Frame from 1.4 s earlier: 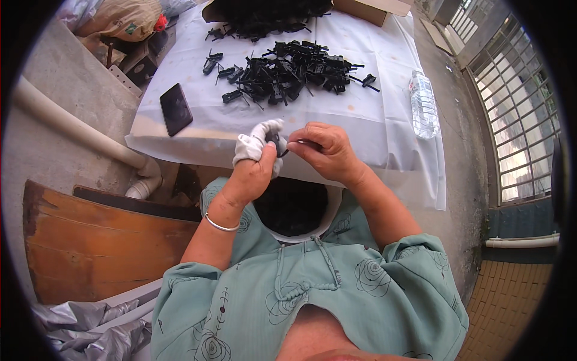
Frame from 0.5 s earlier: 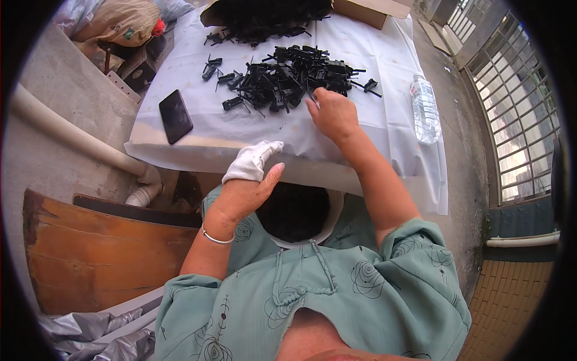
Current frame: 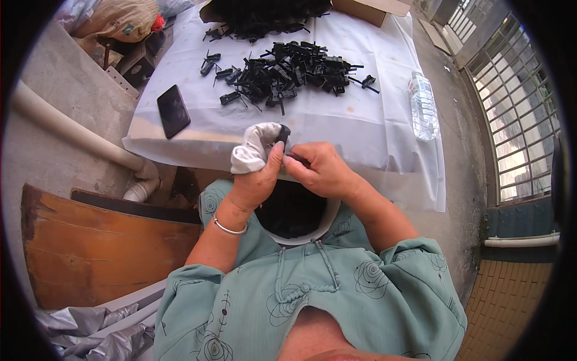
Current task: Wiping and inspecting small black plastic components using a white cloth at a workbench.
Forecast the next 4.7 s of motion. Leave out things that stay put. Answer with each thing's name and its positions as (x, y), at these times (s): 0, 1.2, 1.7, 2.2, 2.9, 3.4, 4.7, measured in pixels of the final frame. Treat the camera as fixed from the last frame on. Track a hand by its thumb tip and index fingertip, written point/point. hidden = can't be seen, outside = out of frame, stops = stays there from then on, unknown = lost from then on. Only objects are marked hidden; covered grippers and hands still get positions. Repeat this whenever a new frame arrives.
black plastic component: (282, 136) (268, 142) (266, 143) (259, 146) (266, 157) (256, 157) hidden
left hand: (281, 145)/(277, 126) (270, 150)/(269, 133) (268, 152)/(268, 139) (263, 156)/(262, 142) (261, 158)/(270, 143) (258, 157)/(267, 144) (257, 138)/(263, 131)
right hand: (285, 162)/(299, 165) (273, 140)/(277, 152) (270, 143)/(270, 156) (278, 147)/(276, 158) (277, 157)/(281, 152) (275, 168)/(281, 168) (288, 128)/(297, 127)

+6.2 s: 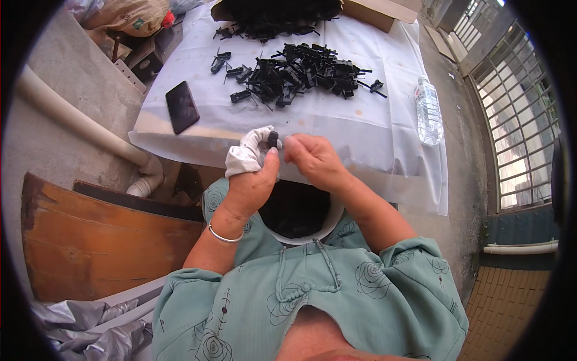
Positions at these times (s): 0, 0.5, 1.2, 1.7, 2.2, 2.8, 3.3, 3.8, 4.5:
black plastic component: hidden hidden hidden hidden hidden (330, 116) (333, 122) (321, 140) (315, 143)
left hand: (276, 150)/(274, 134) (273, 152)/(273, 135) (272, 153)/(278, 133) (272, 152)/(279, 136) (284, 172)/(285, 151) (287, 147)/(287, 133) (308, 143)/(307, 130) (314, 138)/(315, 130) (316, 150)/(316, 133)
right hand: (284, 142)/(284, 158) (274, 144)/(274, 158) (281, 152)/(284, 150) (276, 147)/(283, 160) (277, 88)/(291, 83) (324, 118)/(325, 109) (335, 126)/(340, 118) (319, 155)/(324, 149) (318, 143)/(316, 154)

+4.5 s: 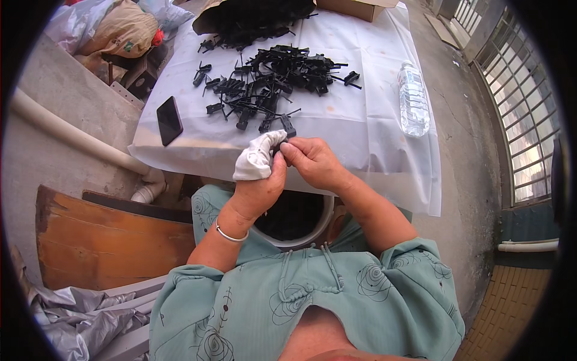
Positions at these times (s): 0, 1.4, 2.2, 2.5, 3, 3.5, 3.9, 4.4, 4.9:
small thin trimming knife: hidden hidden (295, 131) (292, 134) (286, 141) (283, 145) (280, 149) (285, 144) (285, 130)
black plastic component: (288, 125) (288, 125) (281, 133) (275, 150) (277, 150) (268, 148) (256, 143) (265, 147) (256, 149)
left hand: (279, 153)/(279, 136) (275, 155)/(281, 139) (261, 143)/(262, 130) (266, 142)/(275, 141) (276, 154)/(277, 142) (269, 154)/(268, 137) (264, 148)/(259, 131) (264, 154)/(271, 139) (259, 156)/(262, 144)
right hand: (281, 146)/(283, 157) (279, 151)/(286, 161) (291, 140)/(288, 122) (289, 149)/(278, 136) (276, 143)/(283, 143) (273, 149)/(276, 161) (277, 150)/(277, 155) (270, 155)/(275, 150) (261, 151)/(266, 161)

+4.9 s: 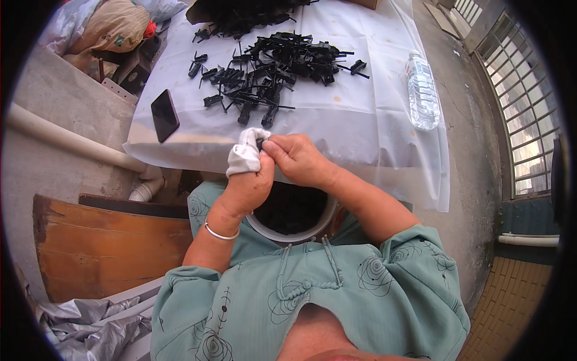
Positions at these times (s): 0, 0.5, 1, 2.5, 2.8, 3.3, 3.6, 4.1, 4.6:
small thin trimming knife: (290, 122) (289, 110) (290, 145) hidden hidden hidden hidden (267, 142) (264, 127)
black plastic component: (269, 117) (269, 117) (279, 180) (261, 134) (261, 138) (254, 138) (254, 142) (235, 131) (244, 140)
left hand: (264, 151)/(267, 138) (269, 160)/(270, 142) (278, 191)/(289, 170) (261, 148)/(259, 131) (260, 148)/(257, 130) (255, 148)/(253, 133) (255, 148)/(252, 133) (241, 135)/(241, 118) (250, 149)/(254, 134)
right hand: (266, 145)/(271, 155) (297, 111)/(303, 108) (291, 151)/(295, 156) (262, 135)/(267, 148) (260, 137)/(263, 151) (257, 140)/(258, 157) (255, 141)/(255, 157) (270, 147)/(269, 143) (258, 139)/(267, 148)

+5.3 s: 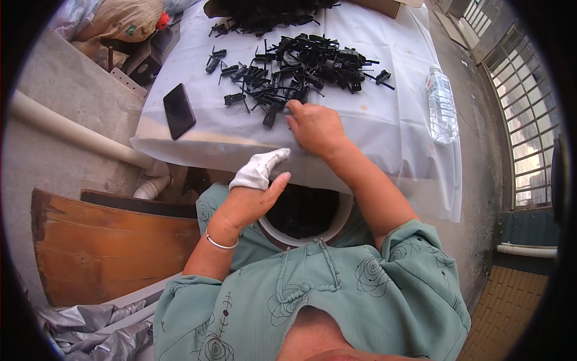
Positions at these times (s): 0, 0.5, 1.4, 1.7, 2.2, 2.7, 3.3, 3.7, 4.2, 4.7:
small thin trimming knife: (286, 110) (295, 150) (299, 146) (300, 145) hidden hidden (313, 140) hidden hidden hidden
black plastic component: (270, 117) (279, 129) (286, 138) (271, 134) (278, 141) hidden hidden hidden hidden hidden
black plastic component: hidden (300, 97) (300, 97) (300, 97) (300, 97) (300, 97) (287, 130) (296, 134) (295, 136) (290, 137)
left hand: (284, 173)/(281, 150) (279, 139)/(276, 123) (287, 145)/(284, 129) (275, 139)/(276, 120) (285, 149)/(289, 133) (284, 164)/(283, 145) (275, 131)/(281, 123) (296, 141)/(294, 125) (299, 146)/(298, 127) (294, 147)/(289, 126)
right hand: (287, 115)/(295, 111) (284, 153)/(297, 157) (290, 139)/(290, 150) (298, 150)/(298, 143) (290, 146)/(298, 150) (309, 105)/(314, 109) (303, 147)/(303, 146) (297, 154)/(307, 141) (303, 134)/(312, 143) (299, 140)/(295, 147)

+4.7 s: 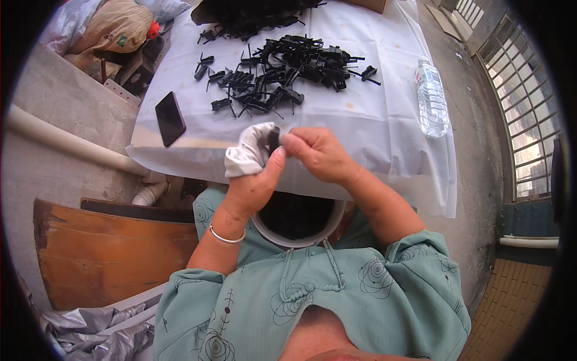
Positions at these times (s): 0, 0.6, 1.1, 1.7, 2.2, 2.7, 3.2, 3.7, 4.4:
small thin trimming knife: hidden (298, 138) hidden hidden (293, 129) (293, 136) (294, 143) (288, 141) (278, 122)
black plastic component: (292, 95) (292, 95) (292, 95) (274, 144) (281, 137) (274, 143) (269, 143) (269, 145) (272, 169)
left hand: (279, 149)/(272, 129) (275, 149)/(283, 131) (273, 155)/(275, 139) (258, 134)/(269, 128) (279, 145)/(279, 129) (277, 148)/(274, 130) (267, 145)/(275, 127) (268, 154)/(279, 137) (266, 162)/(267, 143)
right hand: (283, 142)/(281, 150) (285, 144)/(292, 149) (278, 137)/(284, 142) (289, 137)/(275, 122) (281, 133)/(291, 140) (278, 139)/(278, 149) (282, 148)/(286, 146) (274, 145)/(283, 150) (277, 137)/(285, 136)

